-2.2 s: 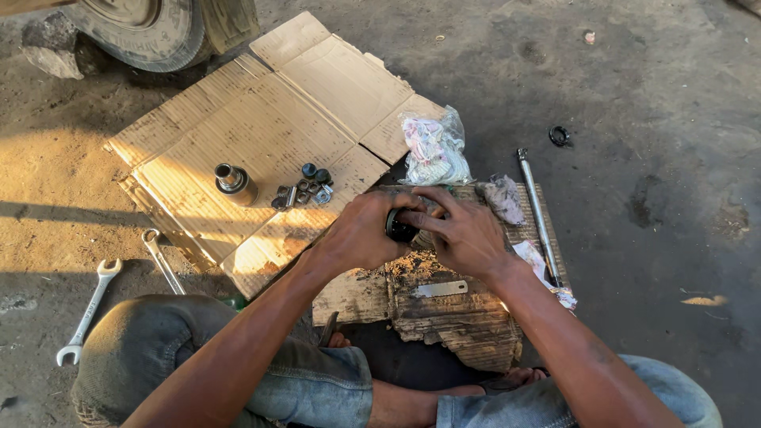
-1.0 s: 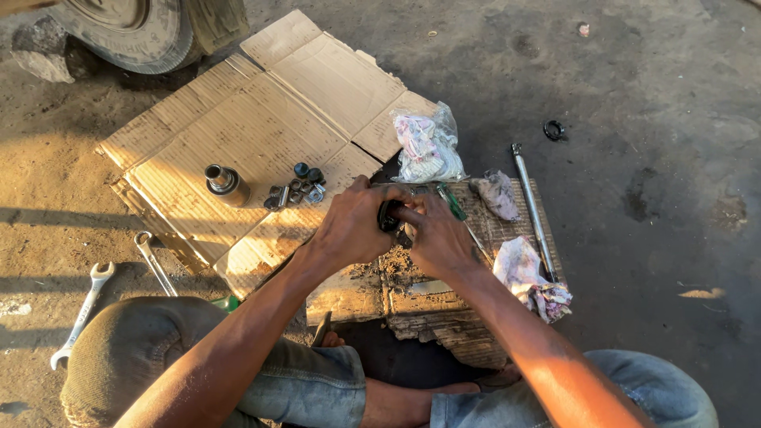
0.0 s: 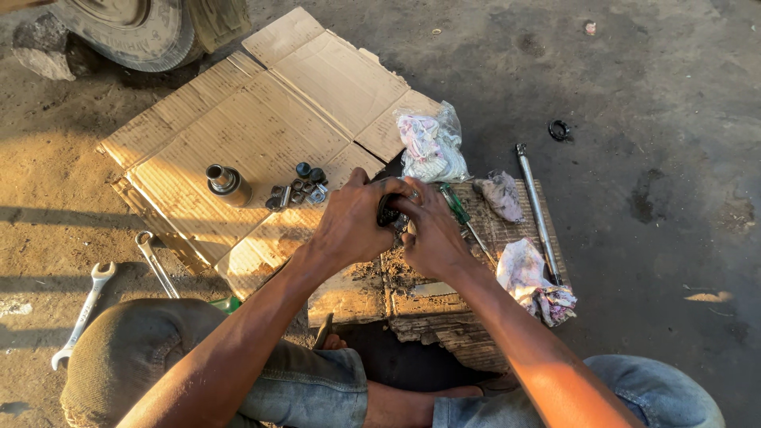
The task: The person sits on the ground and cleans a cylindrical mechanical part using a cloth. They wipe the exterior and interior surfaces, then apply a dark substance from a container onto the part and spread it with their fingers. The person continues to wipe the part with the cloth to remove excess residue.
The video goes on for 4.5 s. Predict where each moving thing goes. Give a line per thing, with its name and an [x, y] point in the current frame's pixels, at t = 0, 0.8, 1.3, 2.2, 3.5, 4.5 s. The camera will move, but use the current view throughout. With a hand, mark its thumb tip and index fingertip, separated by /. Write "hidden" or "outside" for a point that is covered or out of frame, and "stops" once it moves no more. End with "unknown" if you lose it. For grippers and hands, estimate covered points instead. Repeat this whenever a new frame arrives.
black ribbed rubber boot: [385, 210] [375, 175] [365, 170] [358, 188] [352, 197] [364, 207]
left hand: [387, 228]/[406, 193] [382, 200]/[409, 181] [356, 190]/[398, 176] [356, 211]/[392, 195] [354, 229]/[378, 185] [362, 220]/[381, 189]
right hand: [410, 238]/[389, 203] [389, 246]/[381, 200] [401, 248]/[399, 197] [386, 271]/[392, 222] [405, 278]/[387, 222] [419, 276]/[397, 222]

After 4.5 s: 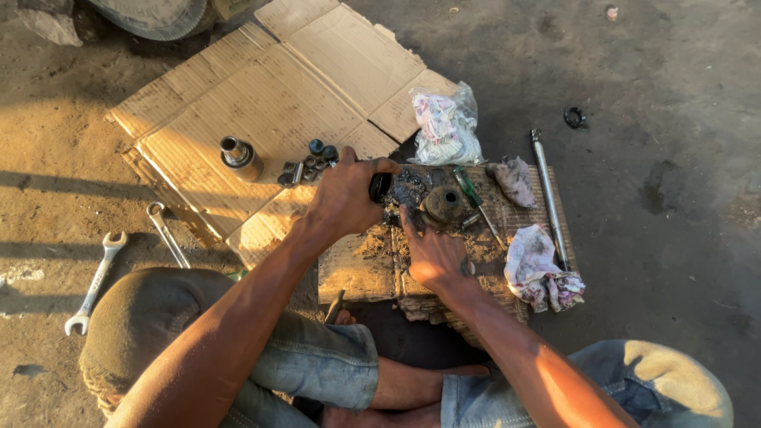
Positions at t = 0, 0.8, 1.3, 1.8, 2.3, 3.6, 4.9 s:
black ribbed rubber boot: [377, 187] [379, 187] [380, 187] [386, 193] [381, 187] [371, 169] [371, 165]
left hand: [375, 199]/[395, 169] [374, 201]/[397, 171] [376, 203]/[400, 173] [387, 206]/[403, 179] [372, 208]/[409, 180] [381, 201]/[374, 151] [385, 199]/[369, 154]
right hand: [426, 259]/[407, 205] [426, 261]/[409, 201] [418, 249]/[409, 202] [432, 217]/[397, 192] [392, 255]/[386, 215] [425, 267]/[407, 216] [355, 250]/[376, 202]

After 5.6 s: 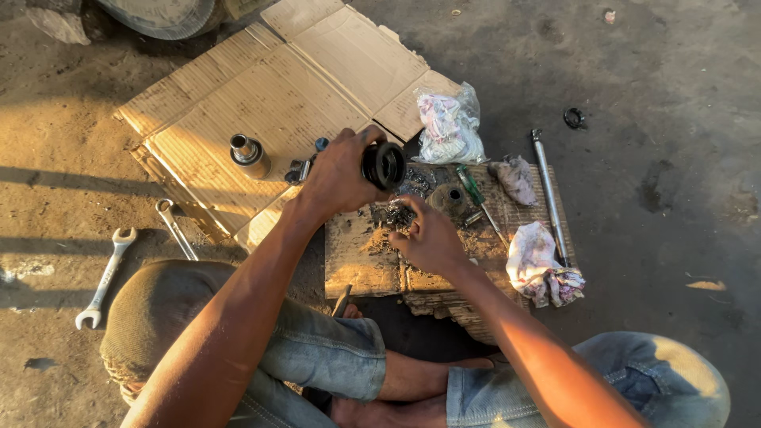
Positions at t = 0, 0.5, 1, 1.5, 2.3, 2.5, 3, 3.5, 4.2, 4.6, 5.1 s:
black ribbed rubber boot: [380, 165] [385, 177] [385, 180] [392, 185] [391, 188] [397, 203] [396, 189] [393, 187] [351, 132] [362, 138] [361, 135]
left hand: [388, 203]/[380, 144] [387, 208]/[395, 168] [392, 214]/[395, 178] [399, 216]/[401, 177] [400, 214]/[398, 176] [397, 221]/[399, 198] [398, 200]/[399, 175] [391, 176]/[392, 160] [365, 155]/[325, 88] [381, 167]/[346, 98] [387, 167]/[360, 130]
right hand: [390, 248]/[401, 208] [433, 246]/[428, 210] [434, 239]/[399, 201] [415, 238]/[400, 192] [439, 234]/[413, 205] [452, 223]/[416, 206] [433, 233]/[411, 204] [402, 265]/[391, 217] [412, 237]/[406, 196] [392, 239]/[388, 209] [417, 218]/[391, 196]

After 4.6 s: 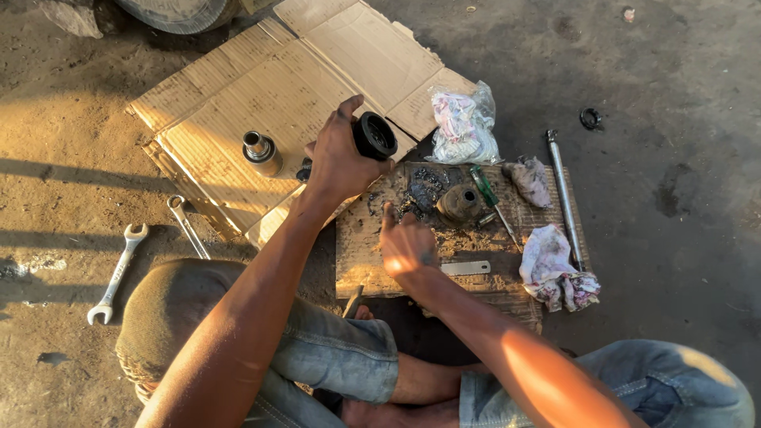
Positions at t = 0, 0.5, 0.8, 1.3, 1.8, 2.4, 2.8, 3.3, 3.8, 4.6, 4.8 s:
black ribbed rubber boot: [371, 137] [371, 134] [374, 139] [377, 141] [409, 187] [413, 206] [413, 197] [422, 183] [373, 140] [365, 128] [388, 147]
left hand: [391, 167]/[356, 96] [397, 166]/[370, 128] [402, 172]/[365, 137] [392, 173]/[385, 133] [430, 210]/[420, 160] [410, 226]/[442, 168] [417, 215]/[438, 157] [417, 189]/[421, 133] [395, 166]/[359, 91] [394, 153]/[350, 94] [408, 186]/[387, 120]
right hand: [399, 239]/[396, 208] [426, 218]/[400, 196] [430, 259]/[404, 212] [379, 259]/[379, 250] [465, 246]/[452, 216] [465, 213]/[424, 208] [429, 258]/[418, 204] [431, 238]/[421, 202] [440, 237]/[425, 192] [402, 234]/[384, 219] [433, 245]/[417, 208]

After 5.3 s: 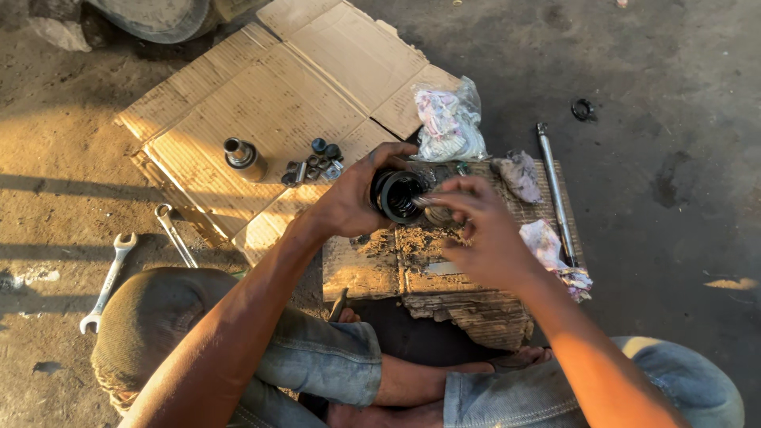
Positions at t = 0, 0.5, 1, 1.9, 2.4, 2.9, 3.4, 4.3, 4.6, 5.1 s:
black ribbed rubber boot: [397, 196] [405, 204] [418, 206] [412, 191] [402, 187] [400, 187] [408, 198] [419, 207] [423, 216] [401, 193]
left hand: [405, 226]/[414, 149] [411, 232]/[418, 150] [424, 217]/[438, 161] [406, 209]/[421, 144] [416, 215]/[408, 140] [415, 213]/[406, 138] [412, 214]/[425, 157] [411, 220]/[436, 169] [411, 229]/[445, 180] [412, 212]/[407, 147]
right hand: [448, 248]/[431, 202] [441, 225]/[408, 209] [434, 234]/[427, 216] [425, 233]/[413, 181] [437, 226]/[406, 204] [440, 224]/[410, 200] [430, 228]/[424, 216] [440, 232]/[428, 212] [413, 253]/[424, 186] [438, 246]/[411, 197]

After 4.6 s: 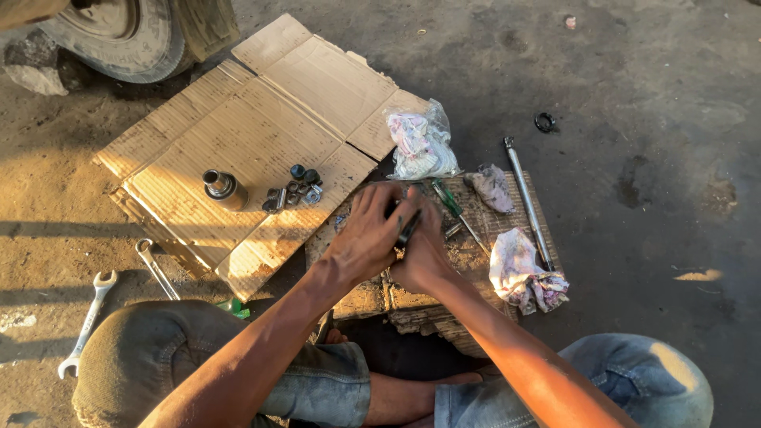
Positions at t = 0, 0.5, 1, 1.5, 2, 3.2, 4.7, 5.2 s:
black ribbed rubber boot: [404, 226] [381, 206] [384, 217] [382, 230] [377, 236] [308, 147] [346, 189] [359, 204]
left hand: [394, 239]/[421, 190] [393, 223]/[383, 163] [397, 246]/[391, 180] [376, 252]/[389, 185] [366, 265]/[396, 199] [319, 226]/[299, 170] [331, 143]/[347, 161] [337, 172]/[368, 179]
right hand: [399, 263]/[404, 198] [422, 254]/[392, 209] [417, 231]/[399, 232] [418, 225]/[414, 242] [407, 242]/[392, 244] [390, 269]/[397, 225] [416, 242]/[417, 206] [405, 234]/[378, 221]

